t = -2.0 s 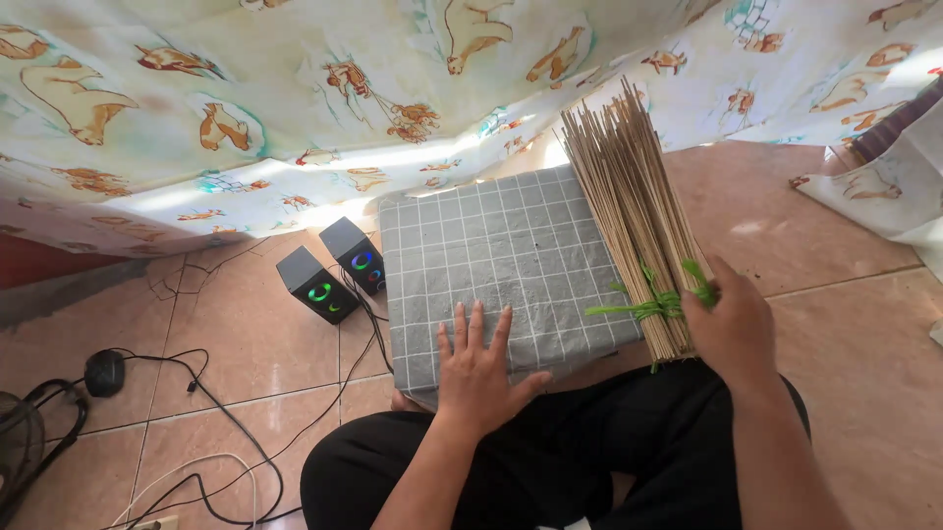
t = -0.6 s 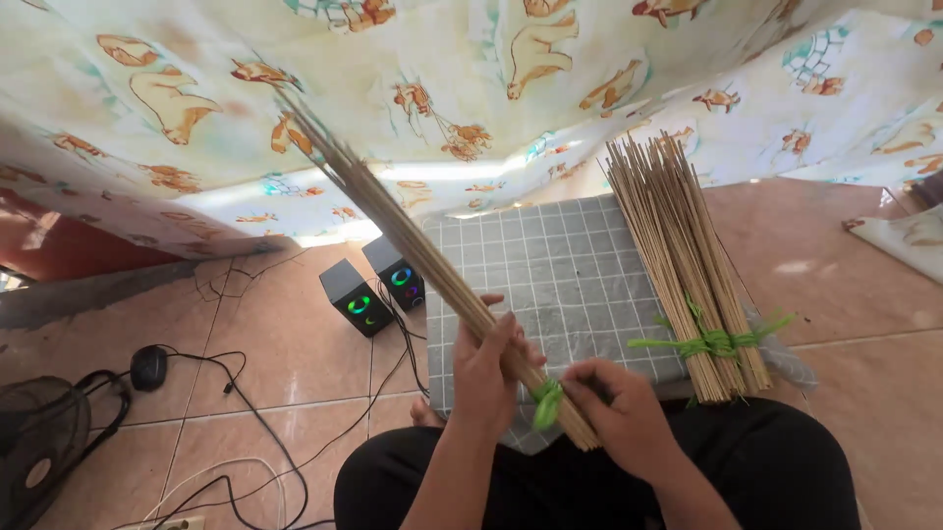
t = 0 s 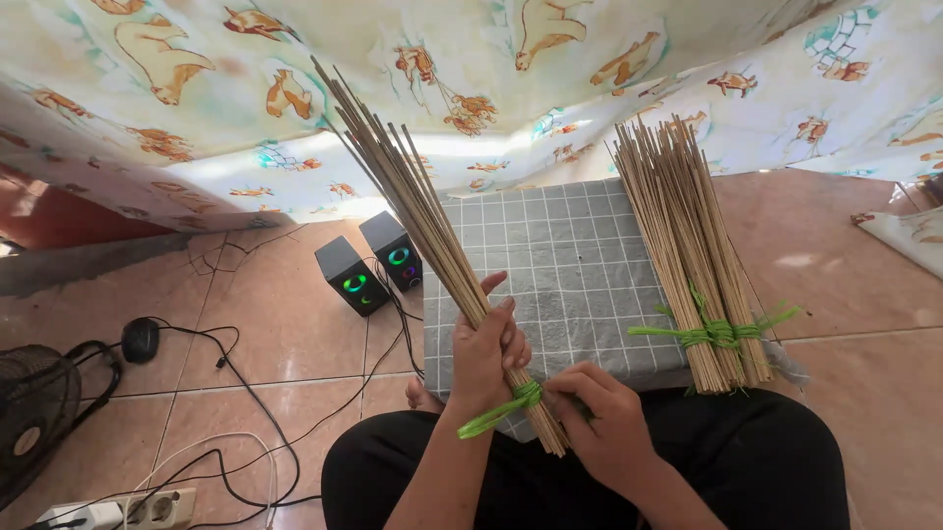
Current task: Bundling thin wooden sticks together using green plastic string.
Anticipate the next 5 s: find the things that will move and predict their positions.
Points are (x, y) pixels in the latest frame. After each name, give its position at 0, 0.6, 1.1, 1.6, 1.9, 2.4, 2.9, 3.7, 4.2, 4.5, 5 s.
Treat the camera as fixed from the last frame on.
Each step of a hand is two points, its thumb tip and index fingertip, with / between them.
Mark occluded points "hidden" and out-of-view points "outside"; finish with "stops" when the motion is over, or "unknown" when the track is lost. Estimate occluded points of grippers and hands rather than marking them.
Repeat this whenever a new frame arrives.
bundle of thin wooden sticks: (445, 268) (419, 248) (425, 256) (435, 266) (451, 273) (445, 279) (439, 264) (387, 267) (300, 287) (299, 296) (349, 287)
green plastic string: (523, 397) (523, 390) (525, 393) (527, 396) (531, 399) (532, 396) (555, 415) (558, 391) (565, 374) (571, 398) (535, 401)
left hand: (508, 302)/(503, 272) (502, 302)/(489, 274) (506, 307)/(499, 279) (510, 308)/(501, 285) (515, 309)/(507, 284) (494, 299)/(509, 274) (523, 311)/(531, 282) (500, 305)/(502, 278) (412, 288)/(421, 272) (413, 288)/(423, 274) (416, 287)/(424, 280)
right hand: (554, 401)/(548, 389) (555, 408)/(547, 394) (551, 405)/(545, 392) (552, 406)/(544, 375) (565, 405)/(558, 396) (707, 341)/(635, 359) (552, 395)/(533, 378) (525, 413)/(560, 356) (609, 362)/(602, 358) (628, 325)/(625, 304) (542, 394)/(565, 403)

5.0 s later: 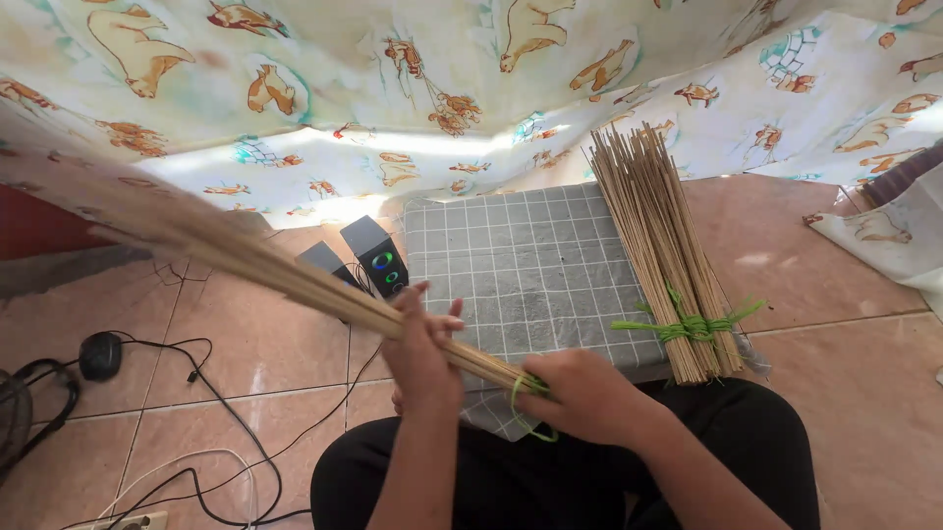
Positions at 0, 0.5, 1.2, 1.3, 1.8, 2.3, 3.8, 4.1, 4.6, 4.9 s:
bundle of thin wooden sticks: (332, 296) (432, 311) (490, 289) (489, 288) (490, 294) (493, 292) (469, 275) stops
green plastic string: (530, 397) (616, 316) (580, 244) (580, 244) (580, 244) (580, 244) (580, 244) (580, 272) (567, 282) (567, 282)
left hand: (401, 294)/(409, 287) (454, 301)/(472, 315) (480, 306)/(450, 275) (475, 312)/(446, 276) (471, 315)/(453, 303) (460, 312)/(454, 287) (496, 325)/(468, 286) (500, 325)/(467, 284) (492, 315)/(465, 282) (492, 313)/(468, 287)
right hand: (528, 396)/(551, 404) (607, 230)/(616, 210) (574, 357)/(582, 322) (570, 358)/(578, 323) (570, 352)/(573, 325) (569, 354)/(573, 325) (590, 267)/(600, 239) (575, 326)/(570, 295) (713, 332)/(737, 314) (722, 327)/(735, 315)

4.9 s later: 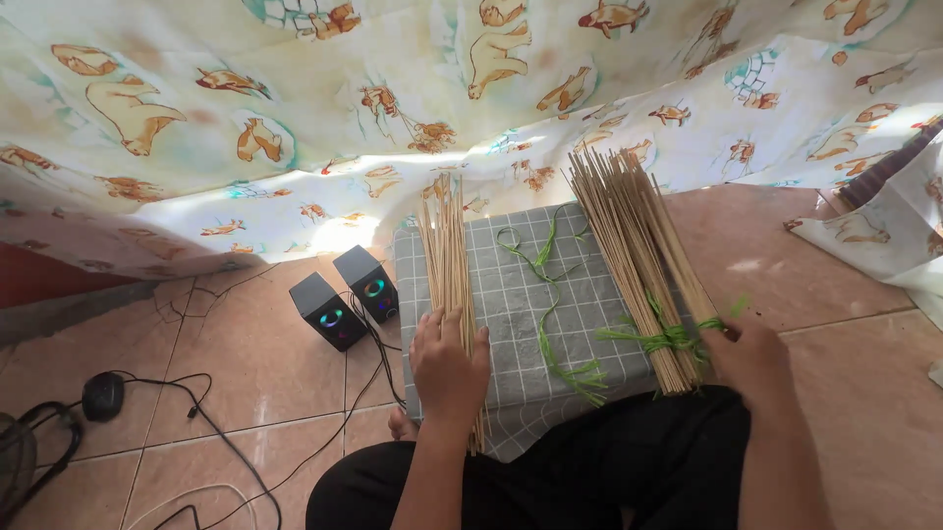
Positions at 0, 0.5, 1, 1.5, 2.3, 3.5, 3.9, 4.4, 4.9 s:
bundle of thin wooden sticks: (679, 269) (704, 296) (424, 322) (408, 316) (418, 322) (387, 317) (292, 356) (469, 332) (496, 318)
green plastic string: (713, 324) (770, 396) (535, 420) (498, 433) (514, 426) (541, 416) (627, 384) (583, 278) (579, 266)
left hand: (481, 334)/(457, 309) (506, 336)/(490, 313) (467, 341)/(482, 322) (458, 338)/(466, 306) (461, 331)/(479, 330) (491, 353)/(497, 328) (373, 338)/(366, 327) (506, 342)/(518, 348) (521, 349)/(479, 326)
right hand: (711, 336)/(724, 323) (755, 431)/(775, 386) (555, 492)/(558, 439) (532, 438)/(523, 430) (539, 427)/(543, 433) (511, 427)/(518, 429) (596, 337)/(600, 343) (593, 285)/(609, 267) (519, 438)/(507, 426)

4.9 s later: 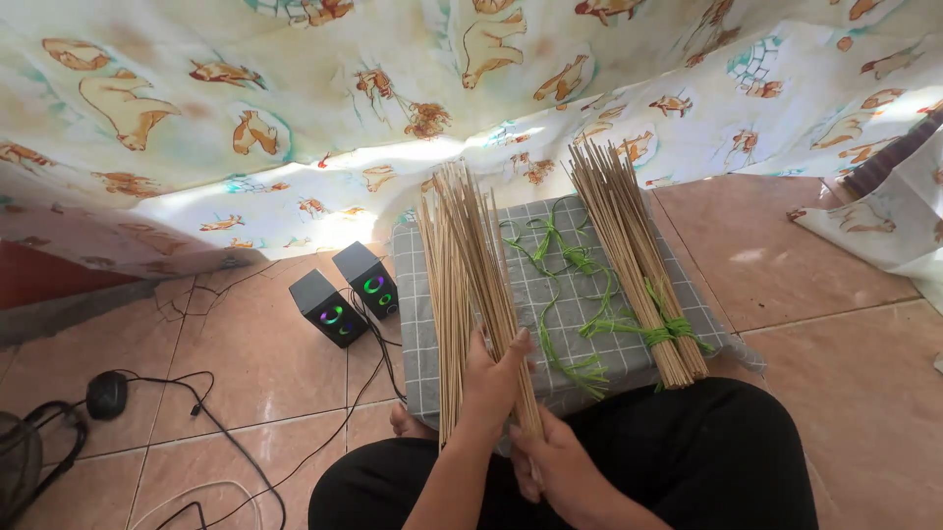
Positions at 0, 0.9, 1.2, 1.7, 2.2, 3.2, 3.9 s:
bundle of thin wooden sticks: (494, 309) (473, 307) (477, 306) hidden hidden hidden hidden
bundle of thin wooden sticks: (654, 265) (654, 265) (654, 265) (654, 265) (660, 252) (586, 291) (372, 317)
green plastic string: (678, 327) (678, 327) (678, 327) (678, 327) (701, 320) (695, 405) (516, 392)
left hand: (519, 340)/(477, 317) (467, 344)/(444, 330) (481, 337)/(450, 320) (492, 338)/(463, 311) (493, 337)/(463, 310) (502, 320)/(501, 303) (471, 332)/(480, 317)
right hand: (518, 429)/(505, 418) (507, 405)/(519, 360) (519, 401)/(525, 360) (705, 350)/(728, 328) (707, 345)/(728, 305) (686, 439)/(692, 349) (543, 408)/(529, 381)

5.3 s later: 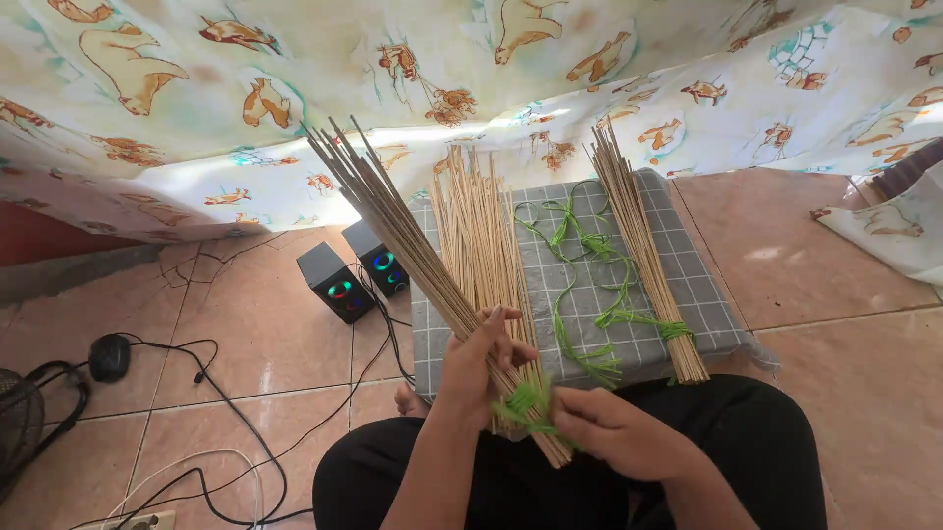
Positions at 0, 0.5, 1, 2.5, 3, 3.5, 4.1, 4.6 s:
bundle of thin wooden sticks: (438, 294) (421, 299) (387, 280) (378, 315) (382, 287) (355, 307) (467, 319) (502, 297)
green plastic string: (526, 402) (534, 390) (555, 404) (546, 376) (550, 396) (568, 428) (606, 268) (607, 279)
left hand: (493, 312)/(513, 311) (499, 336)/(518, 308) (506, 332)/(515, 309) (466, 317)/(492, 313) (492, 312)/(511, 322) (419, 307)/(435, 320) (497, 314)/(507, 336) (540, 329)/(539, 355)
right hand: (564, 419)/(579, 437) (601, 334)/(545, 370) (541, 399)/(547, 384) (603, 321)/(563, 351) (530, 410)/(547, 380) (563, 415)/(568, 415) (612, 287)/(637, 229) (520, 432)/(530, 357)

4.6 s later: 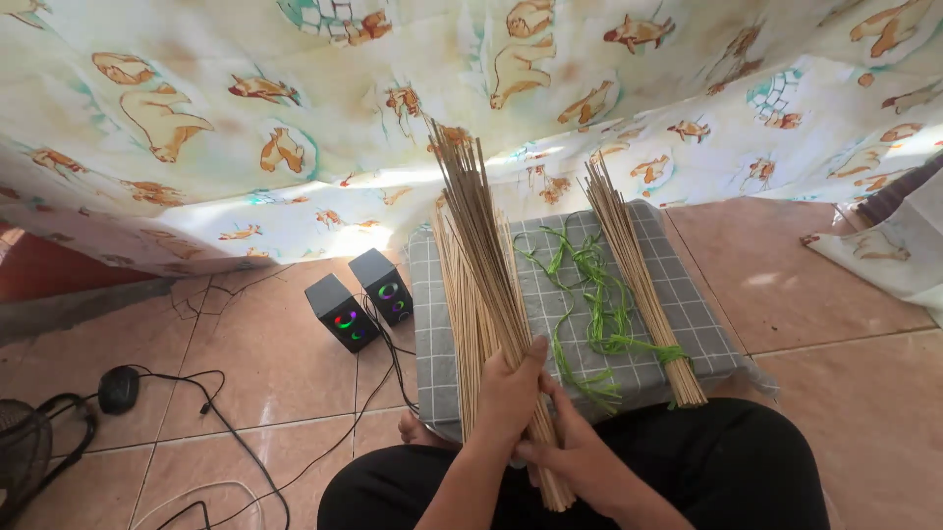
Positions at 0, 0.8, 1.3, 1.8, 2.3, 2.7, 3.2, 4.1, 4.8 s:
bundle of thin wooden sticks: (642, 287) (642, 287) (642, 287) (642, 287) (642, 287) (642, 287) (642, 287) (642, 287) (639, 263)
left hand: (540, 343)/(540, 368) (512, 344)/(490, 318) (509, 337)/(473, 302) (510, 346)/(489, 312) (513, 342)/(486, 309) (505, 344)/(483, 310) (501, 345)/(482, 313) (512, 345)/(492, 309) (522, 351)/(492, 304)
right hand: (523, 445)/(532, 371) (517, 393)/(533, 336) (532, 368)/(539, 335) (539, 375)/(551, 340) (529, 362)/(536, 329) (516, 374)/(515, 334) (513, 373)/(512, 331) (525, 370)/(518, 336) (658, 351)/(685, 320)

